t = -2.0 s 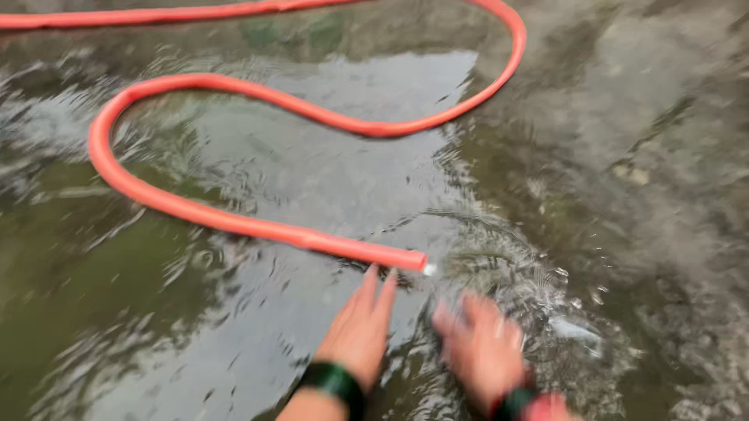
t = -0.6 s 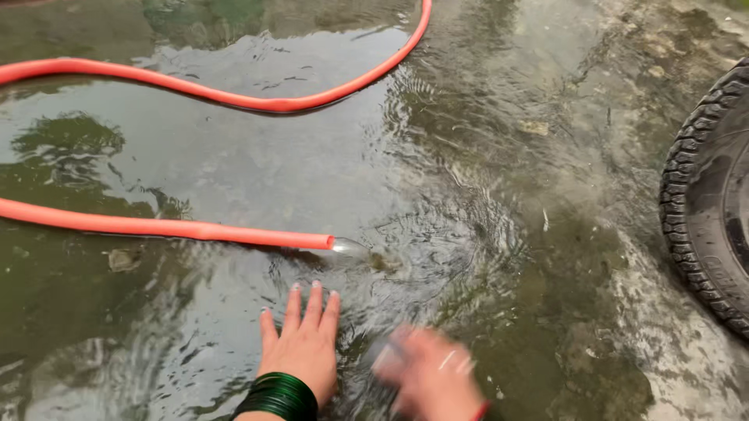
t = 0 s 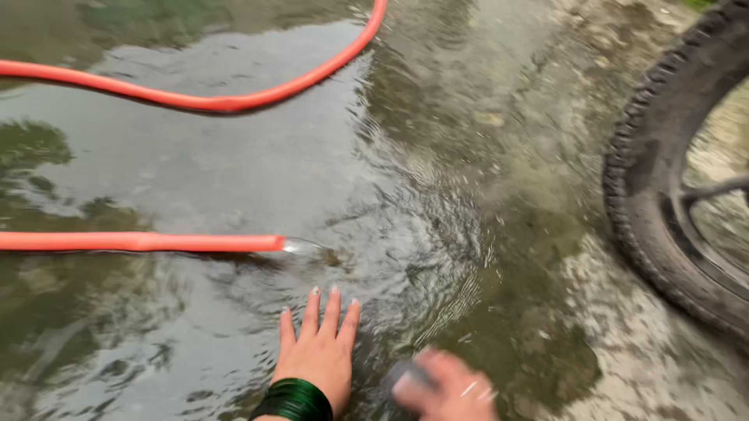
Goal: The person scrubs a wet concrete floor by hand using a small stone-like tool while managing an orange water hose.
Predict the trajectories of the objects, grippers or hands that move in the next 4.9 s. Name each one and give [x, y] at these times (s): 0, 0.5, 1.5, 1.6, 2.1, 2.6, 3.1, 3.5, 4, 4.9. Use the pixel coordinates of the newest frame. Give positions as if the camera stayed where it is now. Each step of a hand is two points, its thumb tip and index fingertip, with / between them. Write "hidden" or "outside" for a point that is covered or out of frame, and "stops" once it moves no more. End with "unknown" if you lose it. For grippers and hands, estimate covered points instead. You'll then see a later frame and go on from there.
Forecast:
orange water hose: [119, 88] [119, 88] [292, 291] [298, 286] [312, 295] [243, 295] [207, 292] [194, 298] [141, 322] [131, 356]
grey oval scrubbing stone: [407, 380] [399, 318] [488, 337] [539, 297] [497, 272] [400, 228] [498, 200] [391, 214] [328, 215] [334, 218]
left hand: [336, 344]/[348, 298] [305, 283]/[320, 237] [369, 279]/[372, 264] [373, 283]/[379, 254] [393, 289]/[394, 233] [290, 309]/[306, 289] [182, 320]/[220, 278] [169, 326]/[202, 289] [269, 282]/[258, 234] [250, 320]/[229, 279]
right hand: [411, 399]/[411, 373] [416, 352]/[405, 310] [504, 343]/[505, 309] [543, 319]/[548, 285] [502, 307]/[499, 272] [412, 260]/[407, 225] [480, 226]/[491, 202] [397, 243]/[390, 225] [338, 243]/[332, 221] [347, 248]/[338, 218]

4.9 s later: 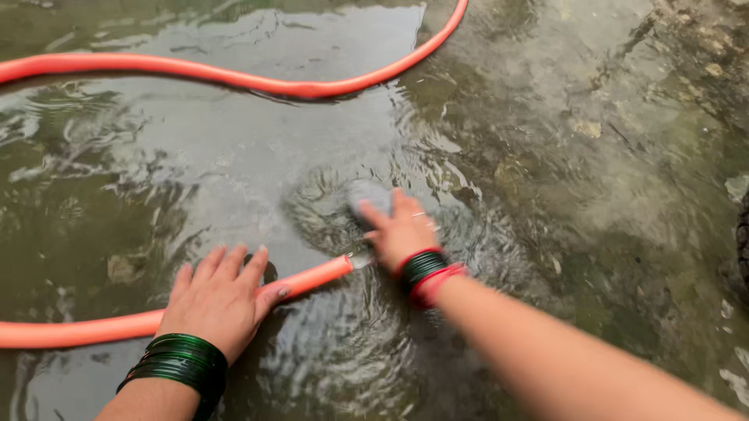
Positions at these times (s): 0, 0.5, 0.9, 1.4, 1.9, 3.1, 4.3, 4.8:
orange water hose: [158, 322] [15, 382] [10, 365] outside outside outside outside outside
grey oval scrubbing stone: [370, 201] [383, 270] [318, 262] [191, 404] [322, 219] outside [92, 286] outside
left hand: [277, 295]/[259, 251] [99, 368]/[115, 344] [95, 362]/[98, 349] [75, 336]/[79, 319] [68, 351]/[76, 329] [118, 330]/[124, 323] outside outside
right hand: [380, 233]/[374, 202] [392, 297]/[391, 272] [323, 299]/[329, 280] [207, 411]/[225, 367] [314, 235]/[351, 216] outside [108, 317]/[125, 277] outside

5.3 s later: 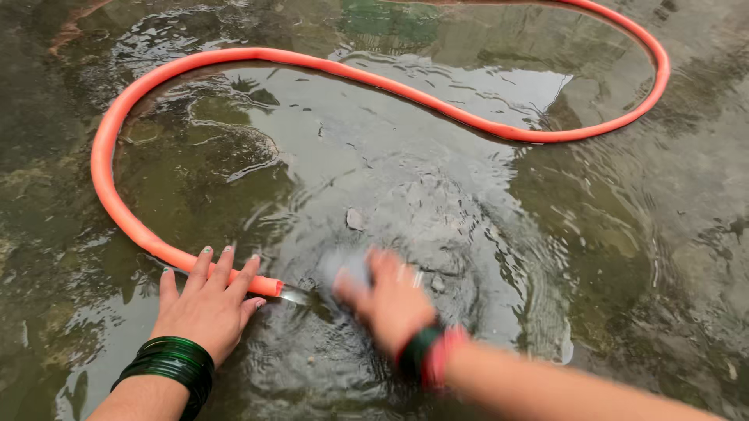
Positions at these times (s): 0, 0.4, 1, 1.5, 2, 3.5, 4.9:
orange water hose: [158, 248] [146, 237] [150, 250] [141, 253] [122, 245] [437, 67] [437, 67]
grey oval scrubbing stone: [346, 272] [358, 256] [310, 407] [368, 271] [421, 237] [518, 253] [548, 312]
left hand: [258, 302]/[254, 254] [267, 299]/[257, 254] [242, 292]/[250, 261] [282, 289]/[282, 251] [306, 296]/[282, 272] [399, 363]/[397, 270] [462, 343]/[448, 274]
right hand: [348, 287]/[378, 260] [374, 289]/[370, 270] [328, 402]/[350, 351] [380, 288]/[400, 265] [434, 278]/[421, 252] [526, 292]/[516, 264] [556, 346]/[574, 324]

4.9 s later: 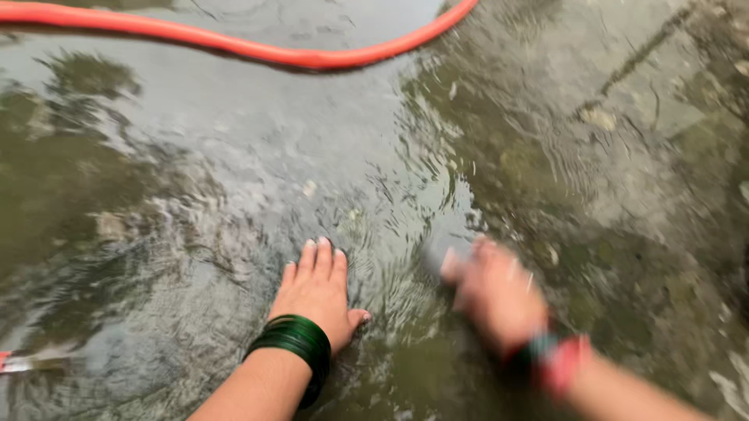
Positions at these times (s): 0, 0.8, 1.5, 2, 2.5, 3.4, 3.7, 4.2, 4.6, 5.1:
orange water hose: [176, 33] [176, 33] [176, 33] [176, 33] outside outside outside stops
grey oval scrubbing stone: [448, 255] [332, 279] [274, 297] [152, 220] [255, 298] [203, 325] [194, 216] [172, 341] [181, 222] [187, 178]
left hand: [363, 317]/[336, 252] [266, 292]/[268, 246] outside/[72, 365] outside outside [129, 212]/[102, 167] [96, 281]/[68, 227] [112, 272]/[94, 242] [97, 291]/[83, 263] [96, 277]/[70, 257]
right hand: [460, 285]/[474, 258] [346, 294]/[369, 264] [300, 332]/[279, 276] [183, 256]/[133, 206] [296, 311]/[247, 281] [231, 334]/[212, 300] [223, 247]/[214, 219] [219, 324]/[182, 297] [184, 229]/[225, 218] [190, 202]/[204, 176]

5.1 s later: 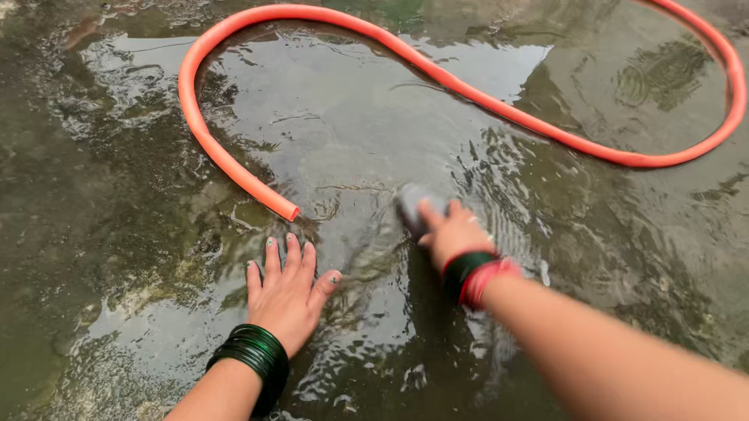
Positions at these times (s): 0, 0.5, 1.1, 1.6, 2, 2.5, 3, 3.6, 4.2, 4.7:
orange water hose: [220, 158] [220, 158] [220, 158] [220, 158] [220, 158] [220, 158] [220, 158] [220, 158] [220, 158] [161, 151]
grey oval scrubbing stone: [419, 209] [388, 318] [431, 375] [478, 379] [432, 223] [381, 329] [322, 271] [249, 201] [207, 208] [248, 306]
left hand: [335, 276]/[306, 243] [365, 275]/[330, 235] [417, 300]/[389, 250] [391, 273]/[366, 235] [386, 285]/[363, 241] [372, 275]/[358, 237] [372, 373]/[362, 299] [273, 235]/[273, 197] [230, 239]/[228, 200] [262, 340]/[270, 288]
right hand: [417, 233]/[429, 211] [418, 338]/[417, 310] [451, 361]/[473, 327] [481, 374]/[483, 335] [440, 265]/[429, 226] [403, 357]/[395, 324] [356, 377]/[348, 320] [358, 274]/[357, 231] [354, 280]/[354, 245] [236, 239]/[240, 224]

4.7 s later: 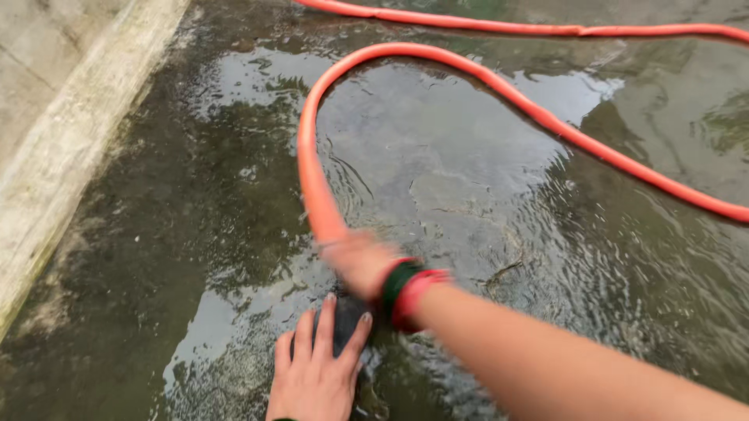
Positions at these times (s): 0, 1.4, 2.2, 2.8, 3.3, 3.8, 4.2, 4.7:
orange water hose: [314, 181] [291, 71] stops
grey oval scrubbing stone: [344, 324] [272, 280] [326, 260] [329, 263] [266, 172] [307, 181] [302, 357] [265, 270]
left hand: [355, 358]/[365, 308] [285, 311]/[284, 267] [328, 286]/[332, 246] [333, 291]/[339, 245] [284, 199]/[279, 169] [324, 207]/[325, 178] [312, 385]/[322, 331] [275, 301]/[255, 272]
right hand: [331, 259]/[331, 244] [348, 358]/[338, 282] [349, 336]/[362, 250] [340, 338]/[361, 255] [339, 343]/[360, 255] [337, 353]/[375, 251] [340, 348]/[374, 248] [391, 325]/[399, 264]

